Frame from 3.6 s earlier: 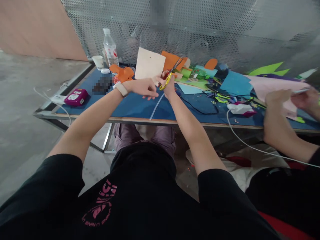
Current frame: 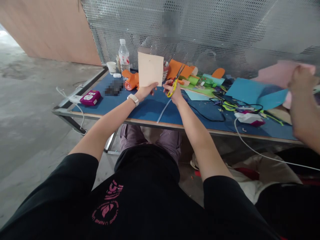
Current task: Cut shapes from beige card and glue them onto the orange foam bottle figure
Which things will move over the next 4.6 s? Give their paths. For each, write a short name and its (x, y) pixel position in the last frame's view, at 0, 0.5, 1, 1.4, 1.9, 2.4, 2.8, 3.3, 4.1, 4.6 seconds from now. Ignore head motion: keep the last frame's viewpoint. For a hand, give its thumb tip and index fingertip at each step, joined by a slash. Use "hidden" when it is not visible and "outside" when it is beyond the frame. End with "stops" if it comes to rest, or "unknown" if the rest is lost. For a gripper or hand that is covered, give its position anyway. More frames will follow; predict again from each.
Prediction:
beige card sheet: (150, 70) (143, 68) (141, 68) (140, 68) (143, 69) (143, 71) (143, 70) (144, 70) (141, 70) (141, 70)
scissors with yellow and red handles: (175, 81) (162, 85) (162, 87) (161, 89) (161, 90) (160, 90) (160, 89) (161, 89) (158, 88) (158, 87)
left hand: (157, 83)/(156, 88) (152, 79)/(153, 85) (153, 77)/(151, 83) (151, 79)/(151, 83) (152, 81)/(151, 85) (152, 80)/(151, 86) (152, 80)/(152, 86) (153, 81)/(153, 86) (152, 78)/(154, 86) (153, 77)/(154, 85)
right hand: (157, 82)/(167, 85) (152, 89)/(163, 92) (154, 85)/(161, 95) (153, 88)/(161, 98) (152, 88)/(160, 97) (151, 88)/(160, 98) (151, 88)/(160, 98) (152, 86)/(160, 97) (149, 82)/(153, 95) (150, 83)/(156, 96)

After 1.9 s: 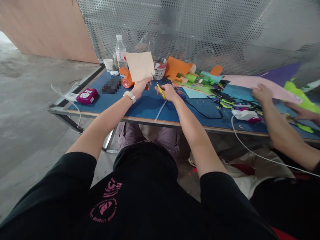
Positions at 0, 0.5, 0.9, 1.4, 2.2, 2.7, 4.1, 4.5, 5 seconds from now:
right hand: (149, 85)/(158, 95) (148, 86)/(158, 96) (149, 86)/(158, 95) (150, 84)/(158, 95) (146, 80)/(151, 93) (148, 81)/(154, 94) (146, 83)/(155, 92) (145, 82)/(152, 92) (145, 82)/(152, 92)

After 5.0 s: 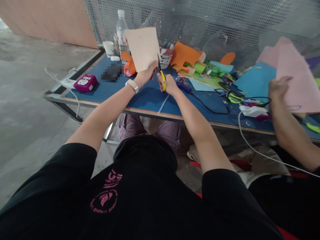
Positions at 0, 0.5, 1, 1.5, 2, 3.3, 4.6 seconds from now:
beige card sheet: (143, 49) (142, 47) (142, 47) (143, 46) (141, 47) (146, 41) (151, 47)
left hand: (153, 61)/(156, 71) (153, 59)/(152, 69) (152, 62)/(153, 70) (151, 58)/(150, 68) (151, 60)/(149, 70) (158, 57)/(150, 63) (160, 61)/(151, 67)
right hand: (149, 70)/(155, 82) (151, 71)/(158, 83) (151, 68)/(159, 81) (151, 67)/(158, 81) (150, 67)/(158, 81) (156, 65)/(161, 83) (153, 71)/(163, 82)

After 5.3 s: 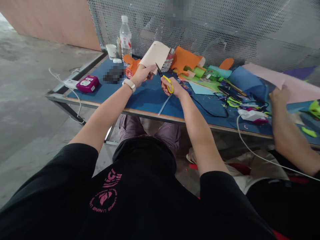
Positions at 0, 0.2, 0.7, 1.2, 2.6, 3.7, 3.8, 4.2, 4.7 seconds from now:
beige card sheet: (154, 56) (151, 52) (163, 62) (161, 59) (151, 52) (151, 51) (151, 51) (144, 45) (161, 57)
scissors with yellow and red handles: (165, 79) (164, 79) (164, 79) (164, 79) (165, 78) (164, 79) (164, 79) (165, 78) (180, 67)
left hand: (161, 62)/(153, 70) (158, 64)/(153, 70) (158, 68)/(153, 72) (160, 63)/(153, 70) (153, 65)/(153, 71) (159, 57)/(153, 70) (159, 58)/(152, 70) (155, 52)/(148, 65) (165, 69)/(157, 74)
right hand: (152, 73)/(163, 84) (152, 74)/(163, 85) (153, 75)/(165, 86) (153, 75)/(164, 87) (153, 73)/(161, 85) (152, 75)/(162, 85) (152, 75)/(162, 85) (154, 73)/(163, 85) (161, 67)/(170, 75)

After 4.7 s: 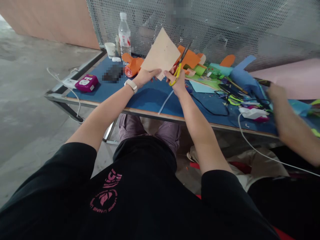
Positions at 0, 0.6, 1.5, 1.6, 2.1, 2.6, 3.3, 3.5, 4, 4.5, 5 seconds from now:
beige card sheet: (161, 55) (158, 68) (158, 84) (158, 83) (159, 77) (158, 79) (154, 74) stops
scissors with yellow and red handles: (179, 65) (178, 67) (178, 67) (180, 66) (184, 66) (183, 67) (167, 76) stops
left hand: (165, 67)/(157, 72) (155, 68)/(154, 46) (167, 75)/(159, 74) (166, 71)/(157, 73) (162, 65)/(155, 68) (163, 66)/(158, 68) (148, 64)/(151, 64) (150, 63)/(151, 64) (151, 64)/(152, 66) (152, 62)/(152, 64) (152, 65)/(153, 65)
right hand: (160, 65)/(170, 73) (157, 71)/(171, 74) (161, 67)/(172, 75) (162, 65)/(172, 74) (160, 64)/(177, 71) (159, 67)/(173, 72) (156, 80)/(168, 80) (155, 79)/(166, 81) stops

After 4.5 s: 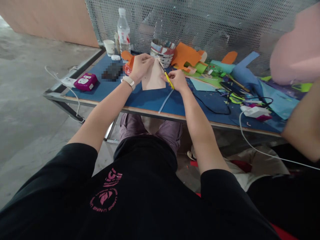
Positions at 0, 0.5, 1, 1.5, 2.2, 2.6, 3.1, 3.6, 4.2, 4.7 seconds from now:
left hand: (152, 59)/(152, 62) (152, 62)/(153, 63) (153, 56)/(152, 62) (159, 57)/(153, 59) (158, 63)/(154, 61) (165, 58)/(154, 61) (157, 61)/(153, 61) (157, 62)/(153, 61) (161, 54)/(153, 58) (158, 58)/(153, 58)
right hand: (153, 76)/(165, 79) (153, 77)/(166, 80) (154, 72)/(165, 79) (155, 75)/(166, 79) (153, 74)/(166, 79) (153, 75)/(165, 79) (152, 73)/(164, 79) (150, 72)/(162, 78) stops

